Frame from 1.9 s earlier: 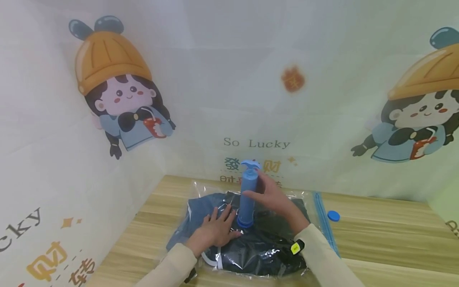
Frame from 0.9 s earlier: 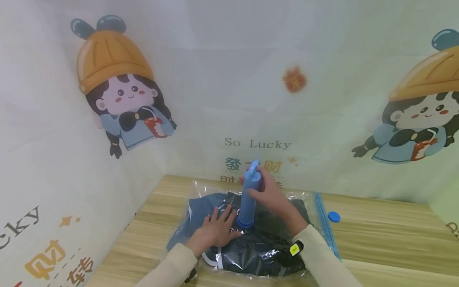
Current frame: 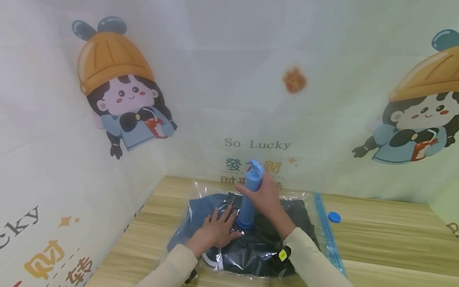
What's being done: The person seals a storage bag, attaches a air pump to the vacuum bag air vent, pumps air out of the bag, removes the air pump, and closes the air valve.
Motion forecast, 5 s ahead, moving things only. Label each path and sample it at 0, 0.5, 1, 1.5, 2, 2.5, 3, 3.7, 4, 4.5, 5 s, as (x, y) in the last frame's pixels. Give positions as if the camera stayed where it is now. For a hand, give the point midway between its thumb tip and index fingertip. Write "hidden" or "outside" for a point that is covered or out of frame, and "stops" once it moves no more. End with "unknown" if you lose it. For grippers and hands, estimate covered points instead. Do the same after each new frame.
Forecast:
right hand: (236, 174) (238, 177) (237, 175) (241, 176) (241, 176) (244, 180) (277, 189) (284, 196) (285, 203) (266, 168) (245, 168)

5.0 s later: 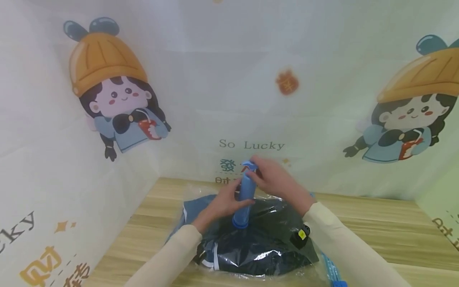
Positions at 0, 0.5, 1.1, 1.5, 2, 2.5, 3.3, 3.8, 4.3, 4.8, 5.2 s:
right hand: (240, 169) (237, 140) (232, 160) (231, 168) (233, 124) (234, 136) (231, 167) (233, 141) (233, 126) (231, 167) (232, 166)

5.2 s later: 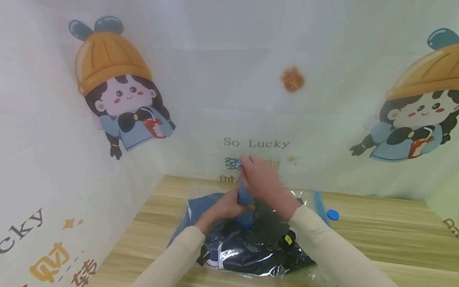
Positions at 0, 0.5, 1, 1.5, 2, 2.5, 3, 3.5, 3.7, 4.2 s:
right hand: (236, 165) (237, 120) (240, 136) (238, 161) (237, 165) (237, 161) (241, 129) (236, 123) (233, 128) (237, 158)

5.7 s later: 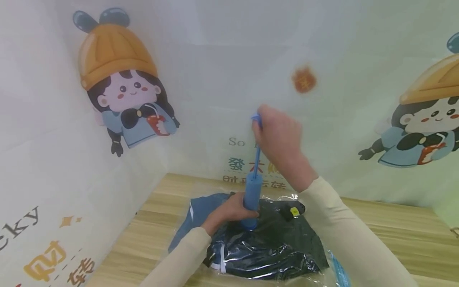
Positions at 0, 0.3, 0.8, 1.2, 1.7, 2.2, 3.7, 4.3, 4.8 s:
right hand: (252, 124) (245, 144) (242, 167) (244, 166) (251, 118) (254, 120) (246, 154) (253, 119) (245, 157)

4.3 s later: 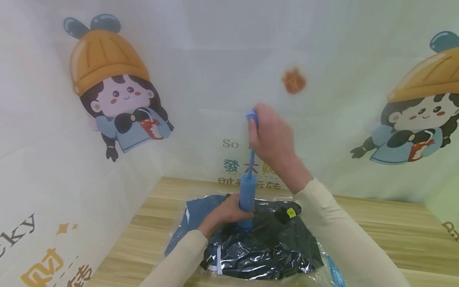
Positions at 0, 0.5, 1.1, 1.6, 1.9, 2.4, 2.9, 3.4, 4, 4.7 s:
right hand: (244, 121) (238, 158) (238, 168) (241, 119) (244, 131) (239, 155) (245, 122) (239, 163) (242, 126) (239, 145)

